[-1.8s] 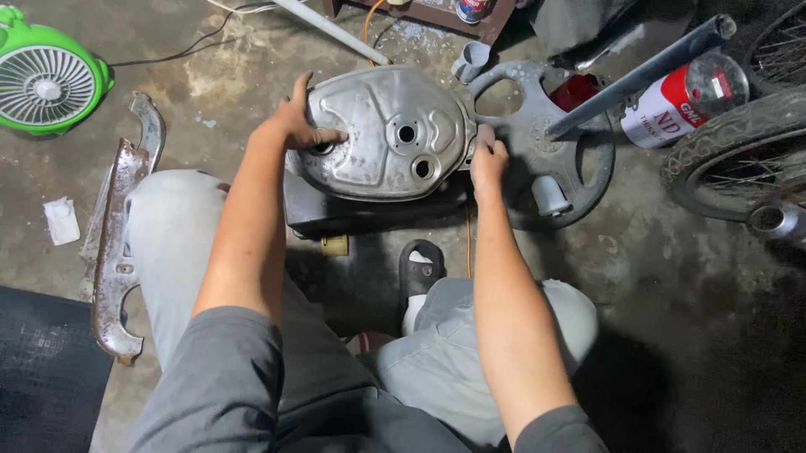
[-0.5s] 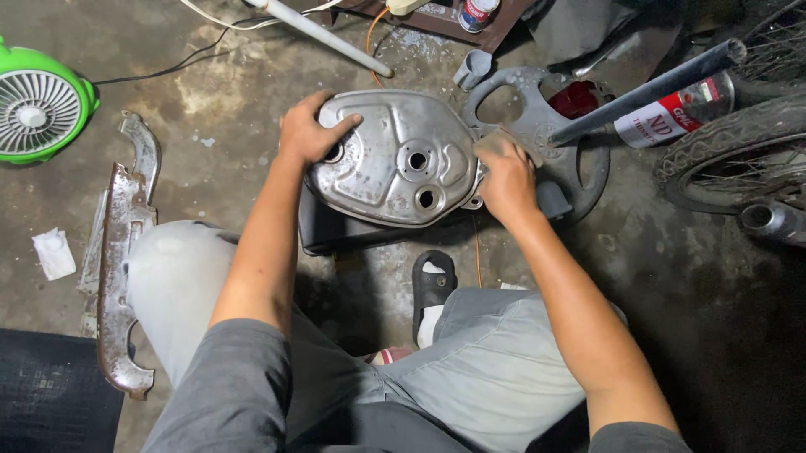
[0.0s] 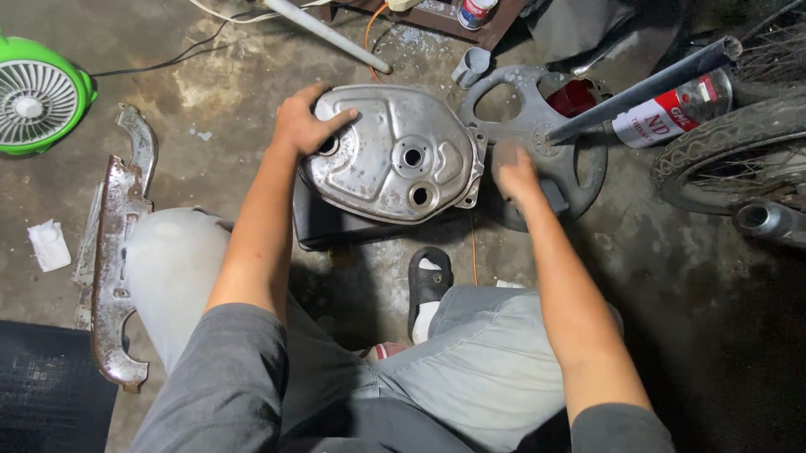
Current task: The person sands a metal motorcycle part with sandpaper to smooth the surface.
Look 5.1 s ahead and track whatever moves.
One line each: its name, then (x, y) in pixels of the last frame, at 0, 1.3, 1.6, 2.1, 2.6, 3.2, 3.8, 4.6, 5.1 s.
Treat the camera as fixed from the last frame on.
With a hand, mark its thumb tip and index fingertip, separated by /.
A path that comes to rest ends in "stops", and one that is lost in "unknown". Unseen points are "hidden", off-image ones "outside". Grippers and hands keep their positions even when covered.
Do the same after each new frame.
silver metal fuel tank: (390, 154) (360, 150) (362, 149) (368, 148) (367, 152) (363, 150) (369, 159) (374, 155) (381, 153)
brown sandpaper sheet: (508, 156) (456, 154) (438, 165) (455, 144) (444, 157) (436, 147) (441, 150) (448, 164) (470, 151)
left hand: (353, 116)/(326, 88) (352, 126)/(333, 78) (352, 124)/(332, 75) (355, 120)/(336, 73) (356, 124)/(340, 75) (362, 106)/(344, 69) (363, 127)/(339, 82) stops
right hand: (505, 167)/(511, 145) (455, 181)/(449, 145) (428, 210)/(405, 164) (442, 178)/(437, 142) (446, 193)/(418, 157) (432, 174)/(418, 160) (431, 186)/(417, 166) (425, 189)/(425, 157) (456, 139)/(469, 131)

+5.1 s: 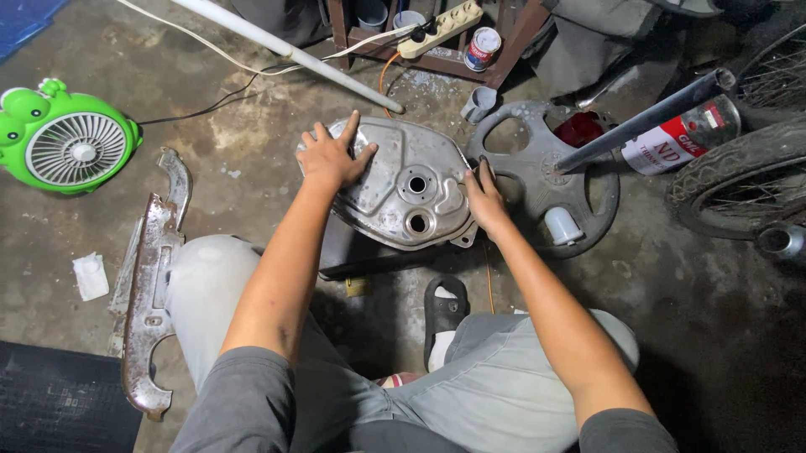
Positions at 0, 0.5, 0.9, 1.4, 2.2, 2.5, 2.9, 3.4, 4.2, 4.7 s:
silver metal fuel tank: (395, 182) (402, 188) (399, 193) (396, 190) (394, 197) (390, 202) (389, 198) (393, 199) stops
brown sandpaper sheet: (481, 179) (482, 175) (475, 168) (473, 173) (477, 179) (473, 184) (476, 180) (462, 182) (450, 193) (451, 195)
left hand: (375, 146)/(353, 115) (376, 147)/(328, 131) (365, 147)/(320, 137) (341, 132)/(319, 123) (371, 175)/(356, 135) (374, 174)/(351, 137) (360, 149)/(348, 133) (367, 145)/(357, 130) (352, 146)/(343, 137) (351, 143)/(340, 136)
right hand: (466, 168)/(480, 160) (468, 166)/(482, 163) (469, 171)/(480, 170) (455, 172)/(473, 163) (456, 177)/(474, 164) (445, 189)/(467, 162) (443, 193)/(457, 167) (430, 197)/(429, 177) (391, 226)/(421, 188) (391, 223)/(423, 182)

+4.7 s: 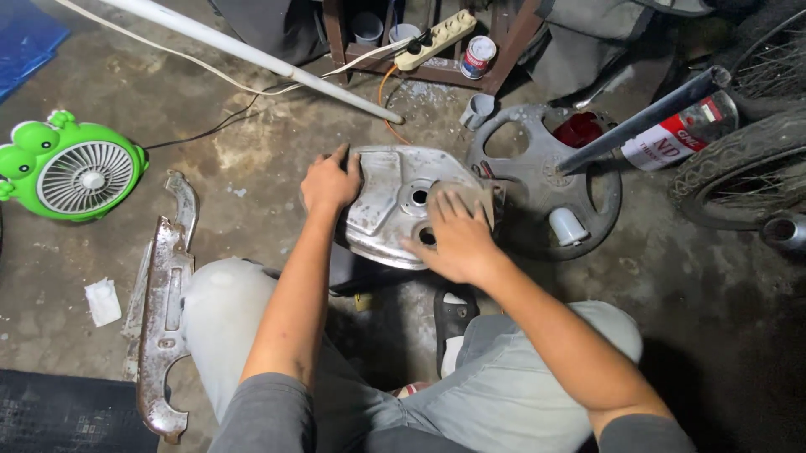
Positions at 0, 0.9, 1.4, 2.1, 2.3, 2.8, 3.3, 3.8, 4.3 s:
brown sandpaper sheet: (461, 205) (463, 205) (459, 201) (457, 187) (457, 212) (451, 181) (445, 205) (453, 178) (440, 206)
right hand: (402, 236)/(432, 194) (406, 241)/(434, 201) (403, 231)/(433, 196) (406, 222)/(432, 180) (400, 259)/(428, 211) (399, 211)/(426, 177) (395, 246)/(417, 204) (405, 207)/(429, 169) (387, 244)/(415, 199)

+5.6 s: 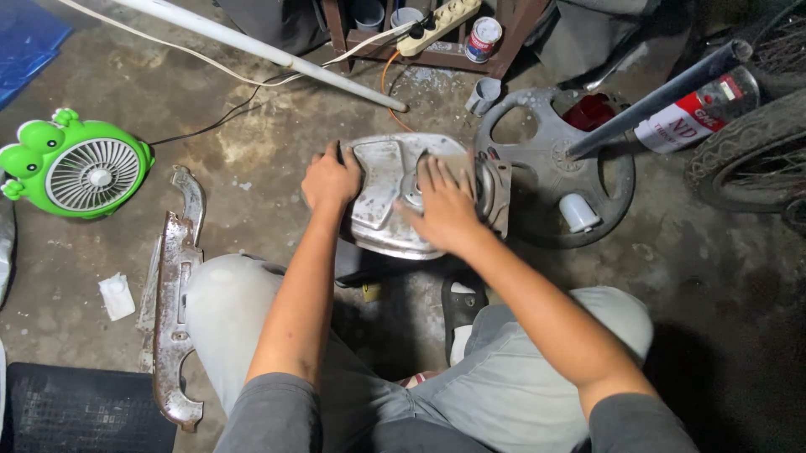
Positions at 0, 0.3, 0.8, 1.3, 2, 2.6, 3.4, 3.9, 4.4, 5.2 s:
brown sandpaper sheet: (447, 175) (446, 180) (441, 185) (438, 179) (459, 191) (458, 190) (459, 181) (439, 173) (445, 199) (448, 169)
right hand: (394, 206)/(422, 163) (392, 213)/(420, 165) (385, 233)/(409, 180) (390, 211)/(411, 169) (402, 241)/(433, 192) (398, 240)/(428, 192) (398, 214)/(432, 172) (383, 213)/(407, 170) (375, 250)/(410, 199) (393, 196)/(420, 161)

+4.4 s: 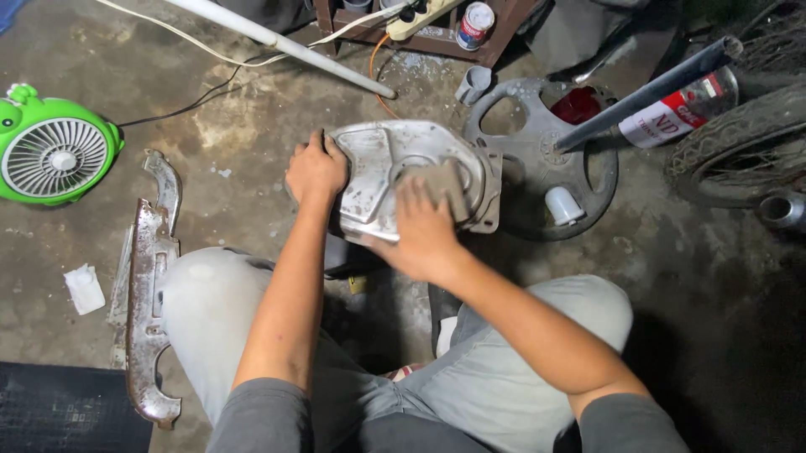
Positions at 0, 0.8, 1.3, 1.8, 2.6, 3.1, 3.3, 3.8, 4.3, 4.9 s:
silver metal fuel tank: (398, 180) (401, 183) (397, 171) (399, 161) (396, 147) (382, 133) (383, 132) (383, 132) (360, 126) (390, 144)
brown sandpaper sheet: (435, 189) (438, 158) (506, 163) (508, 141) (480, 130) (419, 152) (440, 154) (442, 147) (432, 153) (468, 128)
left hand: (329, 139)/(322, 134) (331, 139)/(323, 134) (316, 138)/(311, 136) (329, 139)/(312, 140) (373, 156)/(372, 131) (366, 150)/(358, 127) (373, 156)/(367, 130) (378, 162)/(366, 132) (367, 161)/(350, 131) (390, 180)/(383, 146)
right hand: (364, 241)/(399, 188) (382, 186)/(409, 150) (449, 196)/(469, 152) (462, 182)/(477, 130) (444, 172)/(444, 133) (393, 217)/(396, 168) (391, 208)/(411, 159) (394, 184)/(417, 140) (389, 201)/(403, 164) (427, 171)/(444, 133)

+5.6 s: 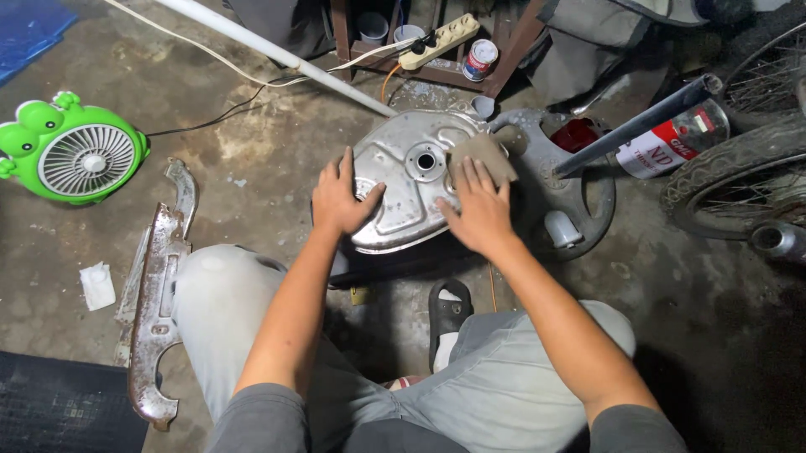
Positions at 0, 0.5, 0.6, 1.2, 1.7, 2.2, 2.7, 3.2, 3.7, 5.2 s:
silver metal fuel tank: (413, 177) (414, 179) (413, 177) (415, 183) (410, 183) (414, 189) (414, 178) (411, 171) (407, 170) (396, 151)
brown sandpaper sheet: (481, 162) (437, 187) (458, 159) (468, 176) (487, 157) (496, 154) (479, 168) (487, 147) (465, 170) (447, 156)
left hand: (384, 188)/(350, 149) (372, 180)/(350, 149) (372, 179)/(348, 149) (369, 181)/(350, 150) (364, 180)/(346, 152) (366, 176)/(350, 153) (359, 165)/(344, 153) (353, 163)/(338, 154) (349, 162)/(335, 157) (334, 158)/(322, 158)
right hand: (440, 203)/(458, 167) (400, 237)/(417, 194) (421, 206)/(436, 170) (419, 216)/(448, 181) (427, 195)/(461, 156) (435, 179)/(471, 148) (429, 209)/(452, 175) (442, 181)/(463, 151) (411, 220)/(437, 177) (410, 210)/(426, 167)

